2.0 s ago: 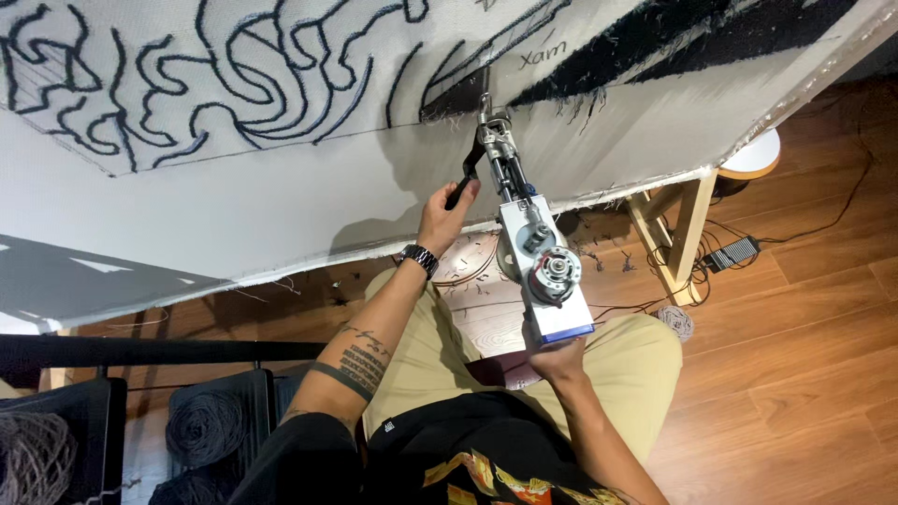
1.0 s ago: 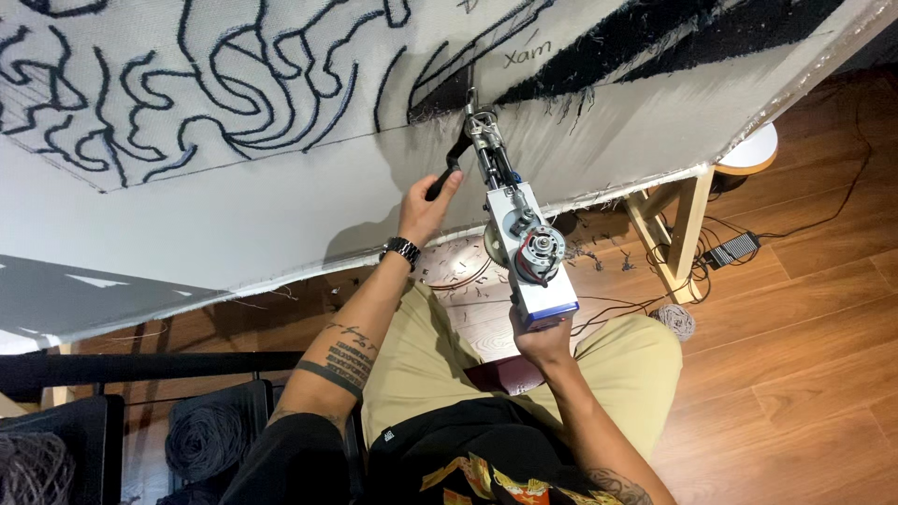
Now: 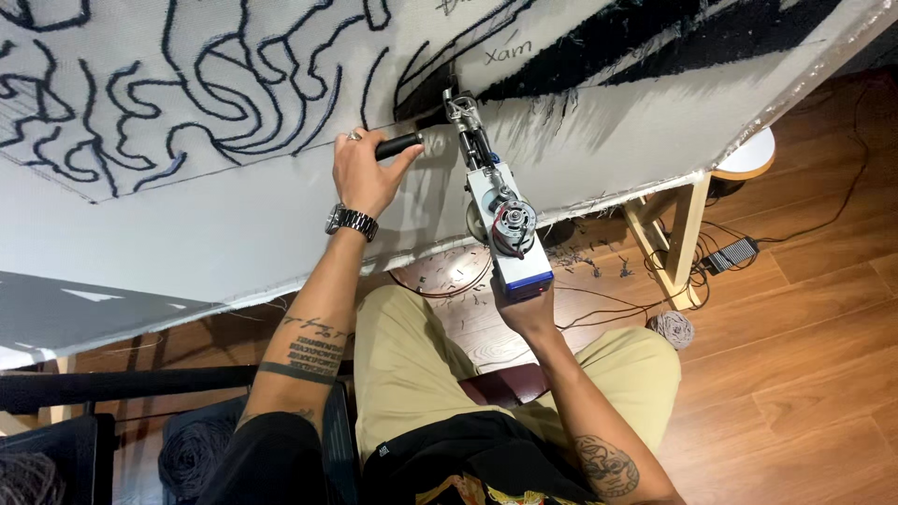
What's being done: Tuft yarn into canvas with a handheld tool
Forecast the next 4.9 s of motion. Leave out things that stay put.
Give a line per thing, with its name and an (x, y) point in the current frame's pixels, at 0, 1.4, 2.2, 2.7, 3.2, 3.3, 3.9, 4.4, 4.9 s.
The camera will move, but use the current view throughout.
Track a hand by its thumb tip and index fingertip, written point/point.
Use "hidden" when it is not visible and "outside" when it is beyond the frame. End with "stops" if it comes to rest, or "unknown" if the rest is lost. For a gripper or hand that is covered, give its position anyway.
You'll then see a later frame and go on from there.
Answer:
white and blue tufting gun: (497, 196) (501, 183) (574, 227) (585, 229) (597, 227) (596, 227) (603, 228) (581, 240) (534, 249)
left hand: (422, 148)/(388, 155) (418, 131)/(384, 142) (456, 99)/(462, 109) (454, 120)/(449, 119) (502, 197)/(507, 200) (547, 234)/(534, 200) (554, 222)/(561, 233) (554, 222)/(512, 199) (477, 215)/(486, 225)
right hand: (492, 277)/(497, 269) (502, 266)/(507, 258) (561, 328)/(561, 320) (573, 325)/(570, 332) (584, 329)/(582, 330) (582, 325)/(579, 325) (591, 332)/(586, 296) (571, 343)/(566, 304) (531, 331)/(535, 322)

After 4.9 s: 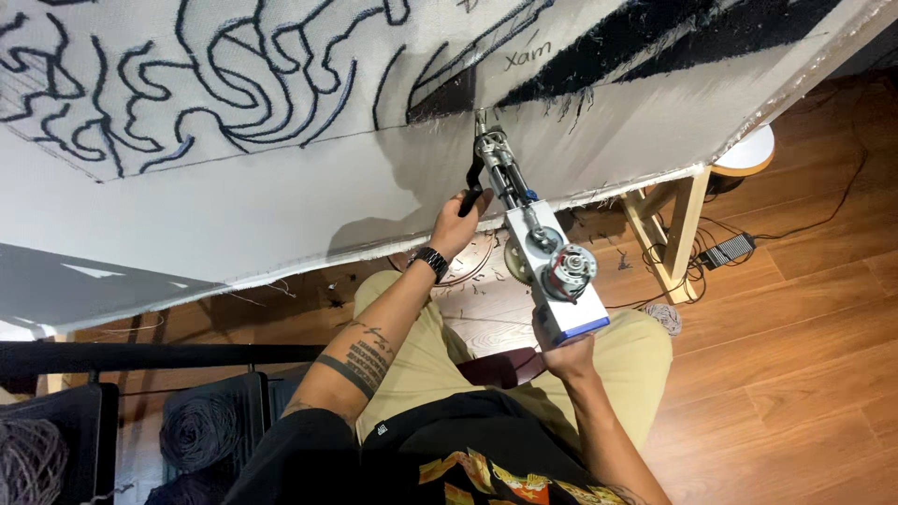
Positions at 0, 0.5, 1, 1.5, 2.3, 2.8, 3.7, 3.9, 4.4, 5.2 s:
white and blue tufting gun: (537, 233) (534, 231) (528, 227) (531, 235) (525, 216) (526, 177) (514, 172) (513, 170) (514, 161) (517, 145)
left hand: (481, 198)/(490, 208) (484, 195)/(484, 205) (481, 190)/(472, 208) (476, 201)/(471, 214) (471, 182)/(460, 199) (447, 148)/(427, 149) (437, 134)/(415, 133) (434, 131)/(415, 132) (434, 119)/(413, 120) (431, 104)/(411, 106)
right hand: (532, 314)/(537, 305) (523, 311)/(532, 299) (523, 312)/(531, 302) (520, 316)/(528, 306) (523, 307)/(527, 301) (514, 266)/(518, 267) (507, 260)/(511, 255) (502, 260)/(510, 253) (503, 252)/(511, 242) (506, 237)/(518, 229)

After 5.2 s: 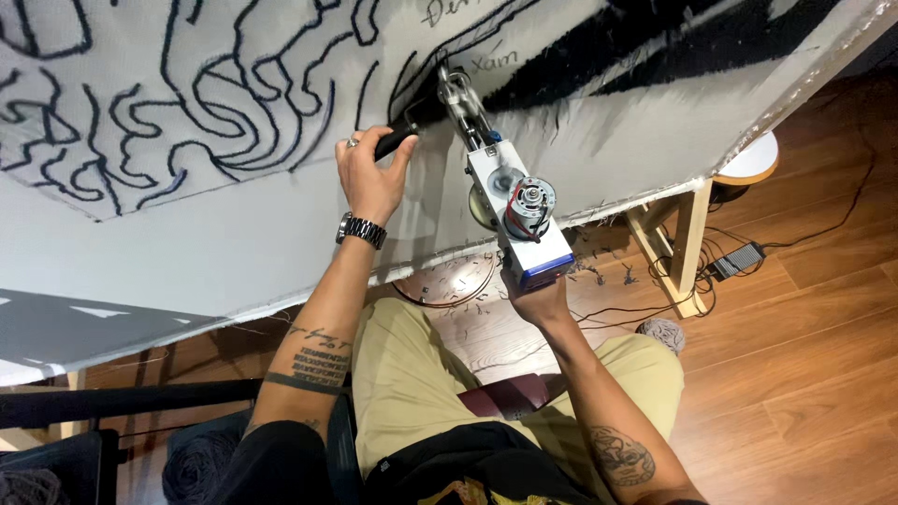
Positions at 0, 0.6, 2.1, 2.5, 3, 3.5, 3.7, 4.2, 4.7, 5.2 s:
white and blue tufting gun: (501, 174) (571, 228) (607, 236) (607, 234) (606, 234) (606, 236) (588, 245) (533, 250) stops
left hand: (415, 140)/(396, 142) (475, 202)/(458, 190) (555, 218)/(548, 232) (573, 236)/(574, 270) (566, 253)/(568, 249) (573, 256)/(569, 239) (498, 234)/(502, 234) (470, 221)/(462, 235) stops
right hand: (495, 263)/(507, 255) (563, 320)/(560, 309) (600, 340)/(596, 301) (600, 340)/(593, 298) (600, 341)/(593, 299) (598, 342)/(589, 301) (583, 345)/(578, 308) (537, 338)/(542, 331) (533, 340)/(538, 333) (524, 334)/(531, 327)

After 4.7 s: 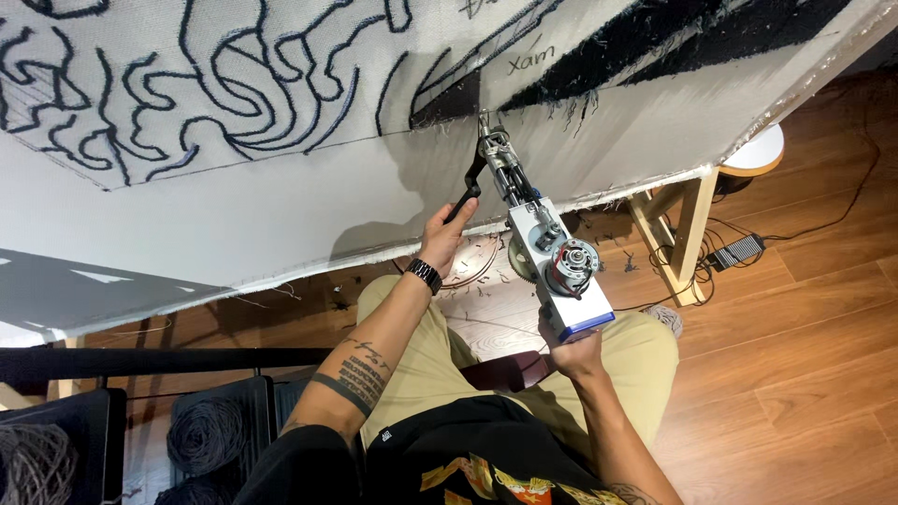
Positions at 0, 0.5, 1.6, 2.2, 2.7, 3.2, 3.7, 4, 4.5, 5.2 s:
white and blue tufting gun: (540, 231) (537, 229) (512, 182) (515, 171) (520, 163) (522, 155) (577, 202) (587, 215) (602, 233) (619, 226)
left hand: (481, 195)/(473, 210) (473, 195)/(465, 209) (434, 137)/(408, 142) (431, 122)/(409, 130) (433, 117)/(407, 124) (431, 106)/(404, 110) (465, 170)/(447, 163) (474, 87)/(480, 99) (509, 82)/(500, 82) (606, 257)/(609, 219)
right hand: (537, 321)/(542, 314) (529, 314)/(536, 307) (504, 271)/(507, 269) (510, 260)/(511, 260) (510, 256)/(512, 258) (512, 261)/(517, 262) (568, 294)/(566, 312) (572, 313)/(575, 325) (587, 330)/(587, 318) (602, 331)/(598, 293)

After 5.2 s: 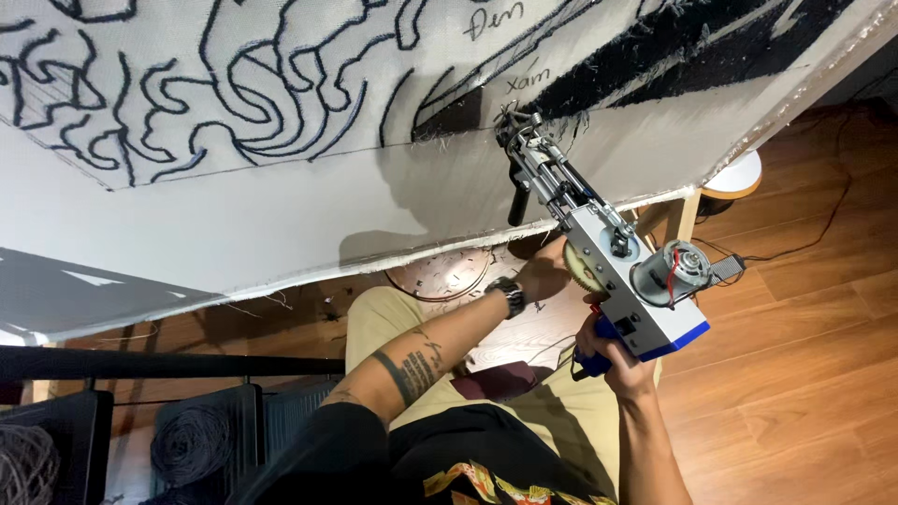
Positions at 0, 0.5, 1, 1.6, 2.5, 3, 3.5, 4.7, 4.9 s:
white and blue tufting gun: (605, 240) (608, 241) (602, 246) (549, 252) (533, 250) (532, 251) (534, 252) (523, 220) (518, 205)
left hand: (592, 270)/(595, 235) (580, 263)/(586, 261) (531, 246)/(527, 219) (476, 212)/(456, 234) (464, 210)/(444, 232) (464, 210)/(445, 232) (463, 210)/(443, 233) (452, 184)/(429, 209) (445, 168)/(420, 192)
right hand: (588, 339)/(585, 303) (594, 344)/(589, 301) (587, 349)/(581, 305) (537, 335)/(537, 344) (528, 322)/(532, 327) (526, 326)/(534, 322) (527, 333)/(533, 324) (519, 308)/(522, 298) (513, 287)/(519, 278)

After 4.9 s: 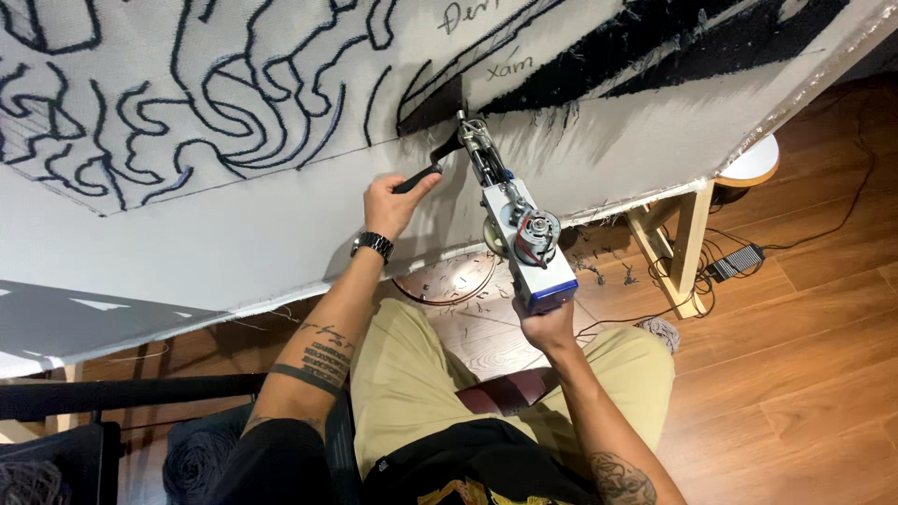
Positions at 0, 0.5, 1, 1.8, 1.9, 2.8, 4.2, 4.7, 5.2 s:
white and blue tufting gun: (512, 209) (509, 209) (508, 201) (513, 184) (514, 182) (549, 211) (623, 256) (621, 250) (624, 247)
left hand: (436, 175)/(412, 200) (436, 169)/(409, 191) (432, 159)/(407, 186) (428, 146)/(404, 173) (429, 144)/(404, 170) (453, 185)/(433, 203) (451, 114)/(461, 127) (576, 243)/(584, 241) (570, 248)/(576, 233)
right hand: (510, 294)/(517, 284) (504, 294)/(510, 284) (503, 286)/(509, 280) (511, 278)/(517, 270) (509, 274)/(517, 268) (537, 303)/(548, 306) (605, 360)/(610, 368) (608, 358)/(605, 355) (614, 362)/(615, 361)

